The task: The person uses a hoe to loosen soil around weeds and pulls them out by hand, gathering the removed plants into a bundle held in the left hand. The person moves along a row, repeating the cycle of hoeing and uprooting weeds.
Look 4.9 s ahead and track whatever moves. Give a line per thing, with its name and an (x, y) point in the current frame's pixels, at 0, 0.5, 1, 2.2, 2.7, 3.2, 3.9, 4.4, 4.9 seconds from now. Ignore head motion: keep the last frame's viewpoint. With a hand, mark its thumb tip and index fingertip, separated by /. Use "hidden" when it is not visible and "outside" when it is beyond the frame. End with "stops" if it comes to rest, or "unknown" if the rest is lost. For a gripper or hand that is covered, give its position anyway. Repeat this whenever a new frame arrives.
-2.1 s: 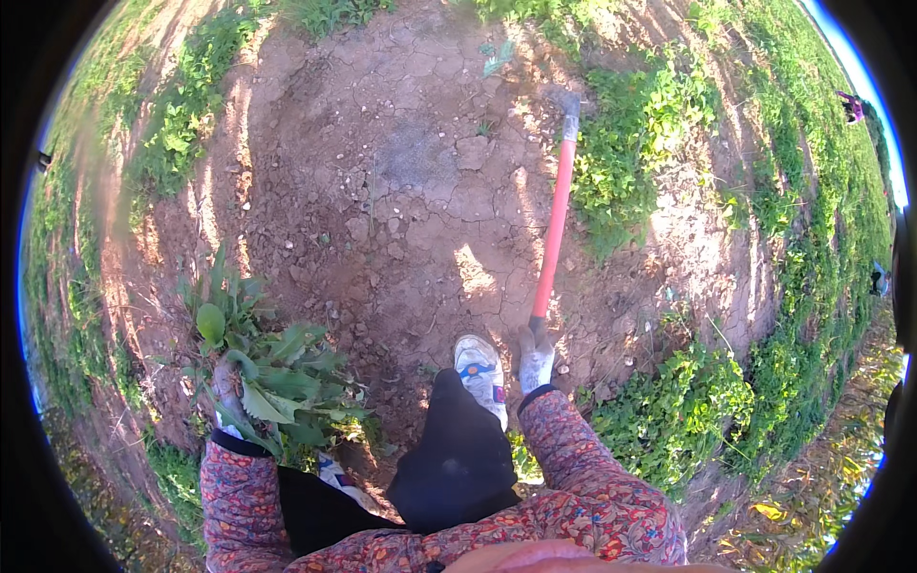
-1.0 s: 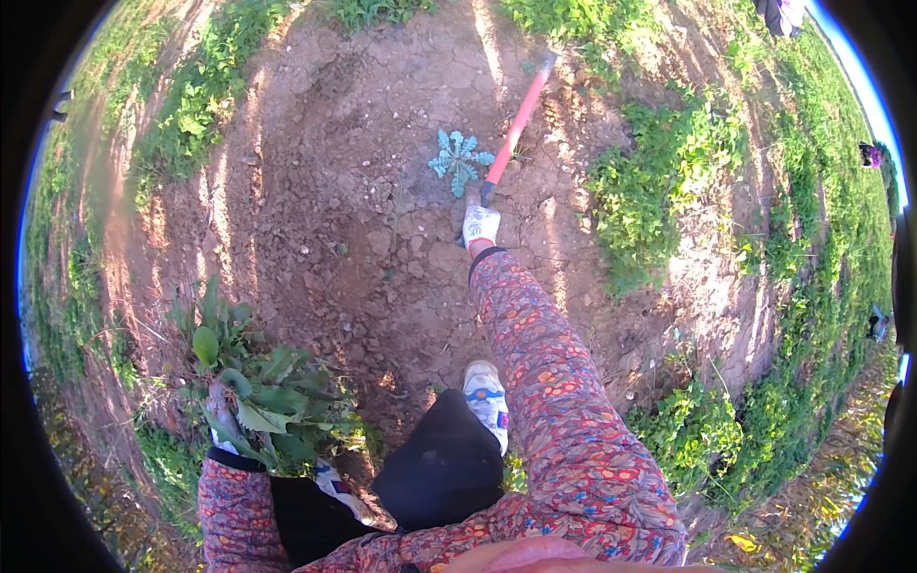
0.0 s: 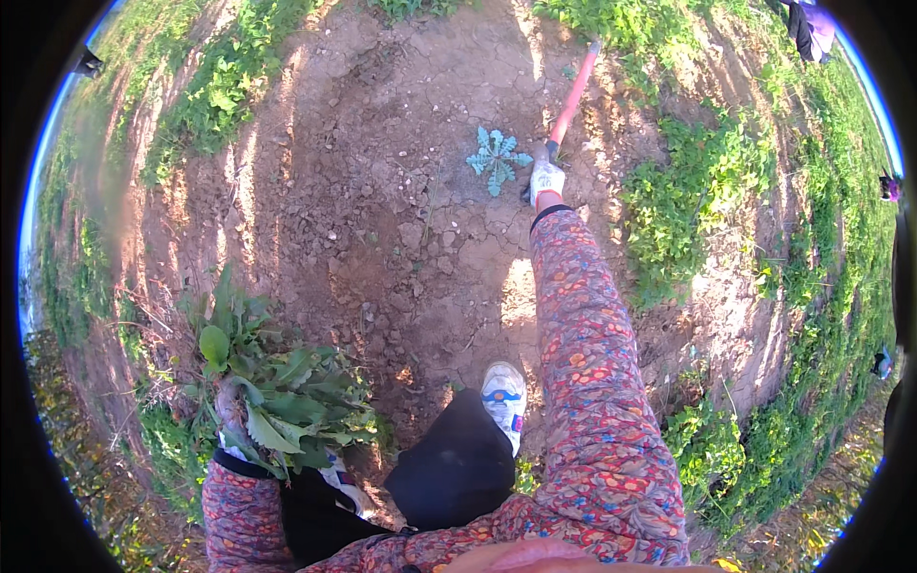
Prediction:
red-handled hoe: (570, 105) (562, 120) (560, 146) (555, 158) (581, 133) (586, 248) (541, 290) (545, 298) (566, 278)
bundle of broad leafy weeds: (272, 390) (271, 385) (268, 387) (270, 408) (274, 403) (276, 417) (270, 418) (271, 428) (269, 457)
small blue-green rosette weed: (496, 158) (496, 158) (496, 158) (496, 158) (496, 158) (496, 158) (490, 244) (492, 320) (418, 405)
left hand: (236, 386)/(243, 378) (228, 380)/(238, 371) (233, 388)/(238, 378) (228, 404)/(239, 395) (238, 405)/(241, 392) (238, 409)/(250, 396) (228, 419)/(238, 408) (244, 439)/(242, 417) (237, 453)/(254, 439)
right hand: (537, 140)/(530, 162) (532, 171)/(530, 198) (531, 207)/(524, 230) (522, 218)/(527, 233) (537, 189)/(537, 204) (553, 331)/(554, 343) (527, 382)/(530, 396) (532, 381)/(534, 394) (536, 358)/(535, 371)

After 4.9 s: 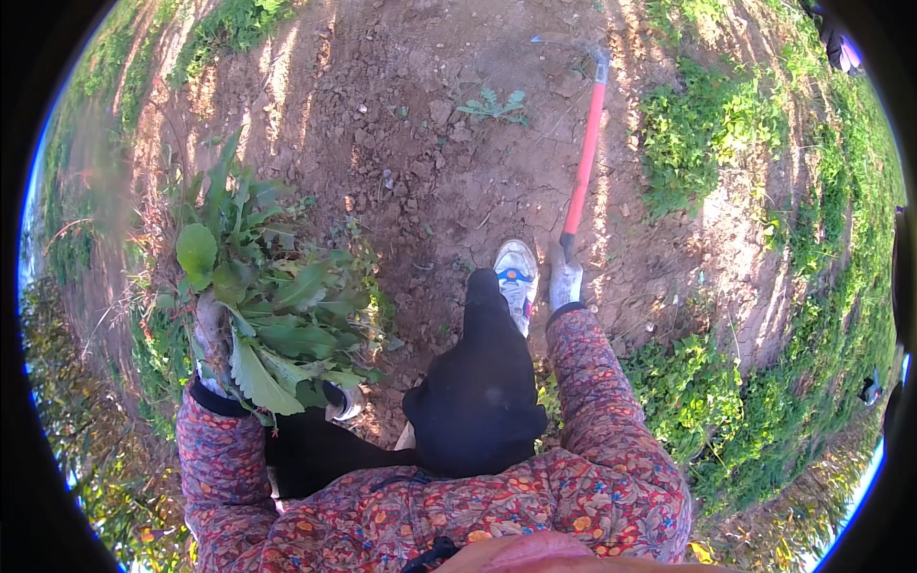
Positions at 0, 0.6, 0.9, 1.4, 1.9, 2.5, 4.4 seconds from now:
red-handled hoe: (586, 165) (571, 189) (587, 208) (560, 178) (557, 181) (567, 192) (585, 184)
bundle of broad leafy weeds: (261, 298) (254, 305) (257, 305) (251, 305) (248, 312) (253, 312) (249, 301)
left hand: (227, 288)/(249, 275) (208, 295)/(231, 284) (212, 299)/(237, 287) (216, 299)/(237, 286) (201, 318)/(224, 297) (209, 305)/(233, 290) (185, 326)/(203, 304)
right hand: (553, 241)/(550, 258) (544, 271)/(548, 276) (554, 293)/(550, 302) (544, 259)/(542, 270) (542, 265)/(542, 277) (545, 277)/(542, 287) (541, 139)/(535, 130)

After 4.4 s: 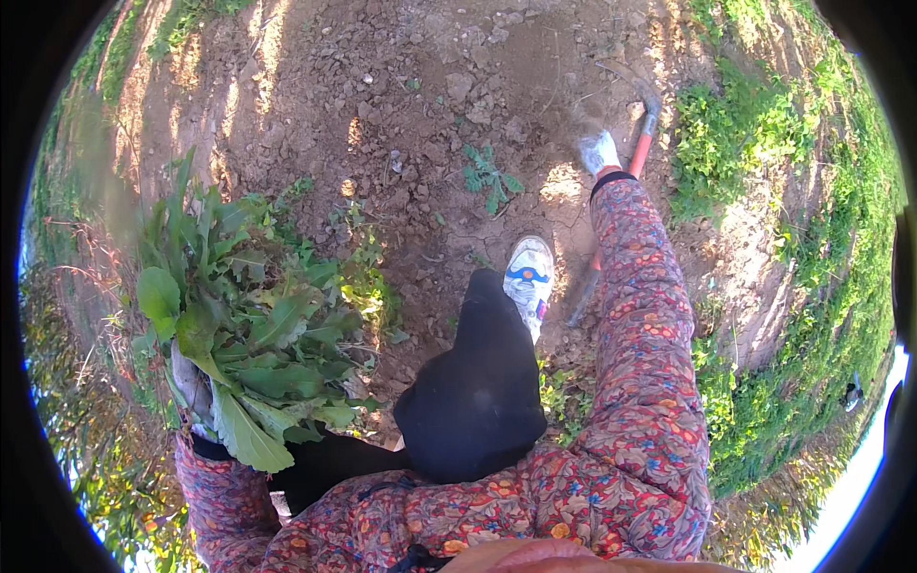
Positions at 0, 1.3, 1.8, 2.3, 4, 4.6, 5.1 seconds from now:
red-handled hoe: (632, 172) (632, 172) (632, 172) (632, 172) (632, 172) (599, 213) (585, 222)
bundle of broad leafy weeds: (236, 322) (231, 362) (245, 377) (175, 282) (269, 115) (337, 127) (337, 127)
small blue-green rosette weed: (489, 178) (564, 146) (489, 114) (106, 310) hidden hidden hidden
left hand: (170, 363)/(185, 332) (174, 378)/(181, 348) (194, 406)/(197, 373) (158, 320)/(166, 301) (245, 219)/(249, 184) (207, 417)/(207, 405) (325, 491)/(324, 484)
right hand: (555, 123)/(548, 112) (574, 154)/(571, 155) (475, 154)/(484, 129) (177, 422)/(134, 370) (275, 190)/(270, 109) (603, 262)/(621, 264) (558, 224)/(566, 224)

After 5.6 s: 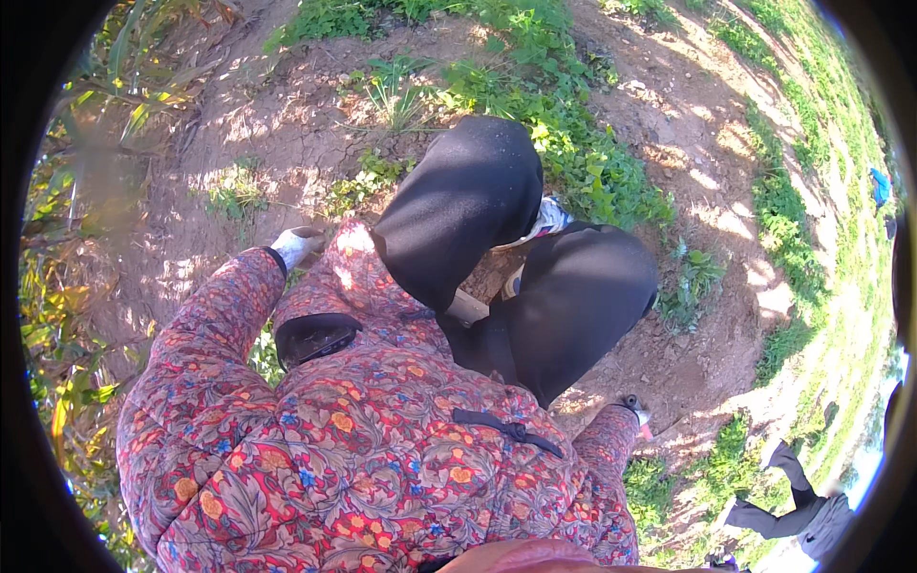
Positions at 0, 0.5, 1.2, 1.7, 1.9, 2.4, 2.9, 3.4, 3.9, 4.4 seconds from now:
red-handled hoe: (643, 428) (764, 379) (544, 30) (504, 50) (490, 143) (492, 91) (517, 104) (519, 157) (526, 75) (522, 142)
bunch of thin grassy weeds: (393, 103) (393, 103) (393, 103) (394, 134) (395, 134) (394, 140) (391, 135) (377, 138) (358, 129) (360, 115)
left hand: (322, 237)/(323, 235) (353, 216)/(354, 214) (416, 150)/(428, 138) (393, 147)/(392, 150) (395, 149)/(394, 152) (399, 153)/(395, 155) (398, 152)/(393, 154) (383, 158)/(379, 160) (352, 136)/(359, 132) (368, 130)/(366, 136)
right hand: (643, 404)/(642, 397) (720, 364)/(714, 364) (574, 144)/(575, 152) (529, 141)/(531, 151) (533, 205)/(546, 207) (518, 175)/(528, 178) (538, 189)/(549, 195) (553, 237)/(564, 235) (542, 165)/(547, 174) (550, 216)/(563, 223)

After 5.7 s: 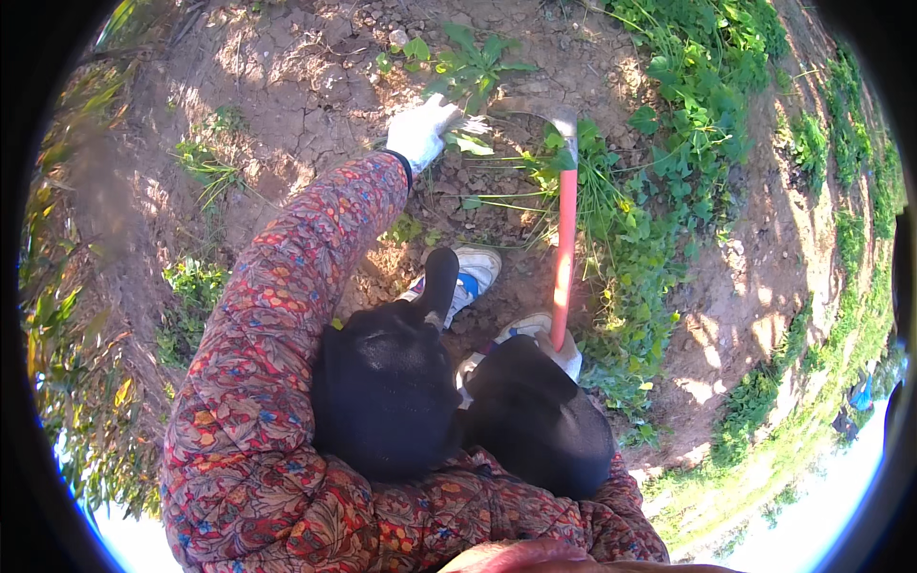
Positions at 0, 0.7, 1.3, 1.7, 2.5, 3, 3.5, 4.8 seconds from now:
red-handled hoe: (566, 251) (621, 244) (682, 166) (437, 91) (343, 97) (390, 184) (374, 160) (322, 155)
bunch of thin grassy weeds: (458, 126) (493, 93) (285, 281) (272, 284) (262, 168) (269, 200) (270, 239) (286, 264)
green long-leaved weed: (481, 66) (513, 111) hidden hidden hidden hidden hidden hidden
left hand: (443, 131)/(457, 109) (487, 113)/(476, 98) (284, 305)/(280, 281) (271, 307)/(267, 287) (247, 172)/(251, 172) (258, 217)/(263, 209) (258, 245)/(259, 231) (275, 286)/(277, 266)
right hand: (541, 334)/(549, 335) (559, 311)/(561, 301) (655, 321)/(668, 314) (511, 278)/(547, 281) (374, 217)/(394, 200) (444, 295)/(463, 283) (430, 277)/(444, 258) (370, 238)/(384, 227)

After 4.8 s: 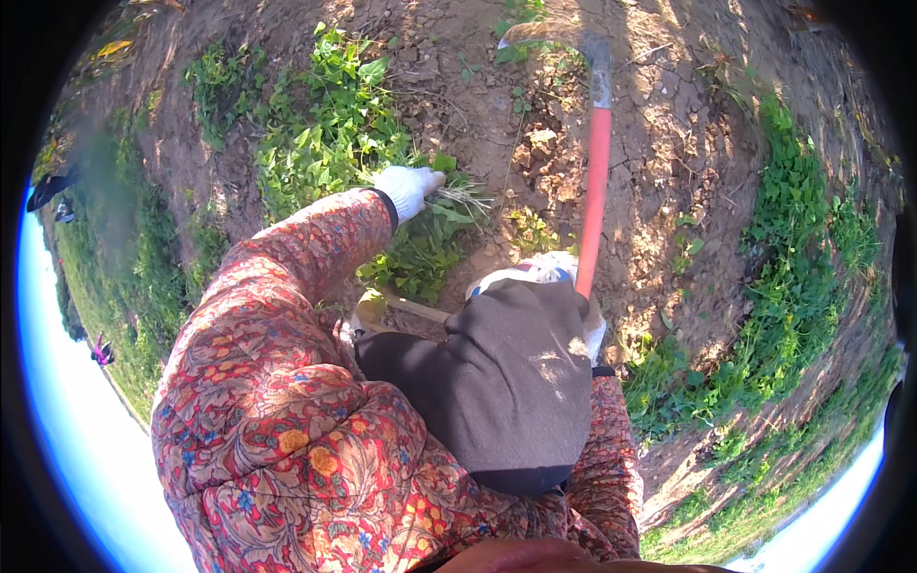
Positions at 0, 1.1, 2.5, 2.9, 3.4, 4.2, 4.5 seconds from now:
red-handled hoe: (595, 201) (602, 203) (666, 256) (570, 234) (659, 200) (717, 254) (714, 199)
bunch of thin grassy weeds: (451, 195) (464, 110) (519, 128) (517, 126) (588, 88) (552, 140) (614, 208)
left hand: (419, 197)/(439, 183) (443, 106)/(457, 87) (505, 109)/(522, 104) (486, 114)/(509, 107) (581, 74)/(582, 66) (519, 130)/(539, 117) (597, 180)/(632, 179)
right hand: (563, 295)/(567, 291) (569, 308)/(570, 292) (596, 320)/(593, 325) (551, 312)/(558, 313) (601, 265)/(607, 271) (643, 287)/(636, 293) (650, 237)/(643, 248)

